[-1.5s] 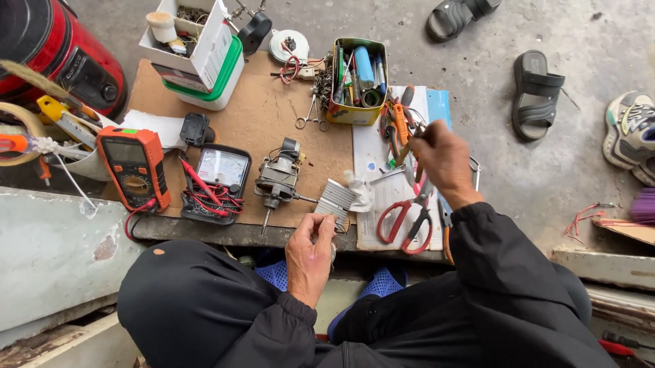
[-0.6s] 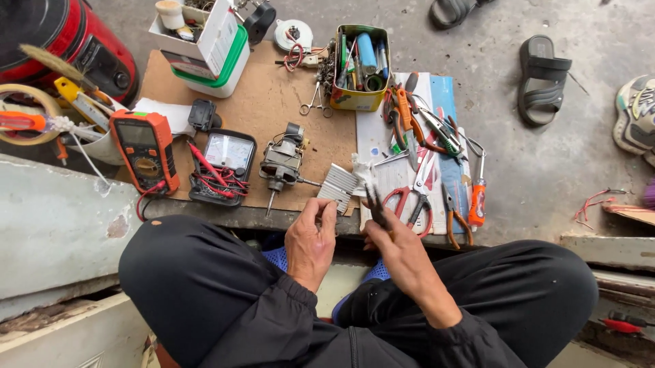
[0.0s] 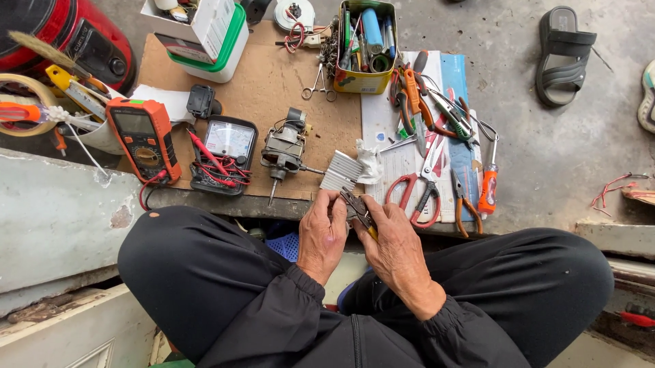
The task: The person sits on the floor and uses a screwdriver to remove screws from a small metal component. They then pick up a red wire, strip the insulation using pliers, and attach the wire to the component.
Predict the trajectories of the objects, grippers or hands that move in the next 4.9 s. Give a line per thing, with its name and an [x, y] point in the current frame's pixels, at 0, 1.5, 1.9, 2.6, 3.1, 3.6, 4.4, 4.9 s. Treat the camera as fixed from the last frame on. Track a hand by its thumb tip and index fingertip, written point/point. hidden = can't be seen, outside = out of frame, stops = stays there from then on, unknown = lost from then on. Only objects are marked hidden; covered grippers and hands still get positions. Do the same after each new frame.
yellow-handled pliers: [360, 212] [363, 215] [427, 165] [435, 161] stops
small round metal motor with thin wires: hidden hidden [344, 238] [337, 229] [335, 231] [325, 254] [347, 253] [339, 243]
left hand: [342, 198]/[345, 201] [344, 199]/[347, 206] [342, 205]/[349, 209] [332, 198]/[341, 200] [326, 191]/[342, 197] [326, 192]/[340, 206] [370, 203]/[373, 204] [351, 189]/[350, 187]
right hand: [354, 225]/[362, 197] [364, 223]/[364, 206] [418, 175]/[425, 171] [374, 197]/[357, 203] [360, 215]/[365, 191] [394, 187]/[384, 189] [379, 186]/[363, 180] [421, 162]/[449, 160]

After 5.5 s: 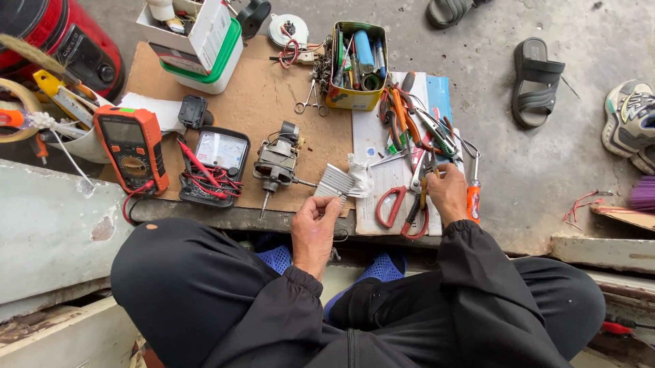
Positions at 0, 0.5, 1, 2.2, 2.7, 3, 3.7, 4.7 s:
yellow-handled pliers: [429, 174] [477, 168] [347, 213] [345, 205] [346, 203] [345, 205] [346, 205] [372, 191]
left hand: [341, 201]/[338, 201] [333, 201]/[333, 207] [324, 196]/[322, 198] [329, 200]/[328, 203] [330, 201]/[329, 204] [338, 198]/[330, 192] [338, 200]/[337, 201] [333, 198]/[335, 200]
right hand: [432, 176]/[434, 170] [453, 165]/[444, 167] [347, 229]/[341, 234] [343, 220]/[340, 231] [342, 214]/[342, 230] [344, 214]/[345, 230] [341, 217]/[340, 231] [363, 208]/[363, 209]

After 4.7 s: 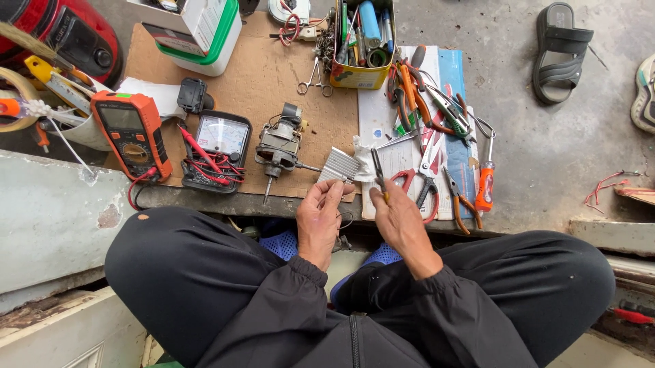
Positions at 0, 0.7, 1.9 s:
yellow-handled pliers: [380, 176] [357, 200] [357, 203]
right hand: [370, 194]/[370, 195] [359, 214]/[368, 190] [362, 217]/[372, 210]

